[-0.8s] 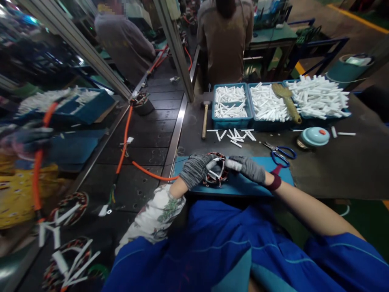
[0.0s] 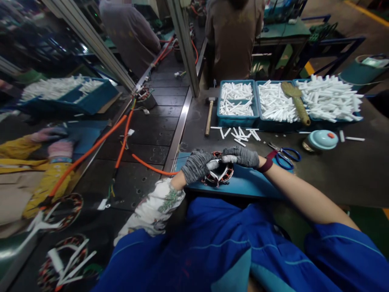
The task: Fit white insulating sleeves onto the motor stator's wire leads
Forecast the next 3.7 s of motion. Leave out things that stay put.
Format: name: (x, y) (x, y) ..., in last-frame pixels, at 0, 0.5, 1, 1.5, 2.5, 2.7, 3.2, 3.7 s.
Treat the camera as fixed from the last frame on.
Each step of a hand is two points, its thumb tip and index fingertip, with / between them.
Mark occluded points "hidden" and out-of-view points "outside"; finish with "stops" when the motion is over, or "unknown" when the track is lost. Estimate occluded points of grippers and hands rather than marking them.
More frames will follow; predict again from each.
copper-wound motor stator with orange cable: (218, 169) (217, 169) (219, 169) (219, 169) (214, 161) (212, 162) (217, 157) (217, 158)
left hand: (218, 161)/(216, 162) (215, 162)/(215, 162) (218, 164)/(212, 164) (236, 161)/(227, 160) (211, 176)/(212, 157) (210, 176)/(210, 162) (220, 170)/(218, 156) (220, 170)/(224, 161)
right hand: (222, 160)/(219, 162) (217, 161)/(218, 162) (222, 164)/(220, 160) (233, 157)/(232, 154) (225, 166)/(225, 153) (225, 161)/(223, 160) (235, 153)/(231, 144) (229, 169)/(230, 182)

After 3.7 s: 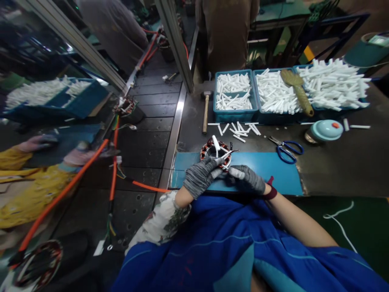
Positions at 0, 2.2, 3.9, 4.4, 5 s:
blue-handled scissors: (285, 148) hidden (250, 168) (247, 166) (243, 165)
left hand: (220, 169)/(223, 159) (219, 178)/(214, 164) stops

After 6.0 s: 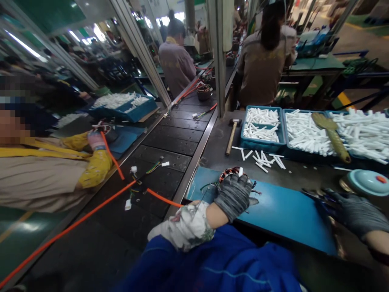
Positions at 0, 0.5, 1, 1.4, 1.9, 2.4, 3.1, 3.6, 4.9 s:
blue-handled scissors: (302, 198) (330, 198) stops
thin white insulating sleeve: hidden hidden (265, 164) (270, 185) (262, 192) (246, 190) (246, 191) (244, 190) hidden
left hand: (255, 199)/(247, 182) (258, 193)/(247, 187) (254, 183)/(243, 182) (233, 201)/(238, 188) (233, 199)/(240, 190) (232, 198)/(238, 190) (233, 197)/(240, 189) (231, 196)/(238, 189) (237, 200)/(242, 191)

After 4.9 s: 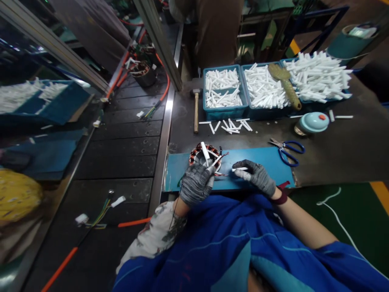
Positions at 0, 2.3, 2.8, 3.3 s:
white insulating sleeve: (240, 170) (221, 175) stops
white insulating sleeve: hidden (323, 88) (239, 148) (225, 153)
right hand: (233, 172)/(231, 168) (318, 91)/(324, 90) (237, 151)/(234, 149) (226, 160)/(219, 155)

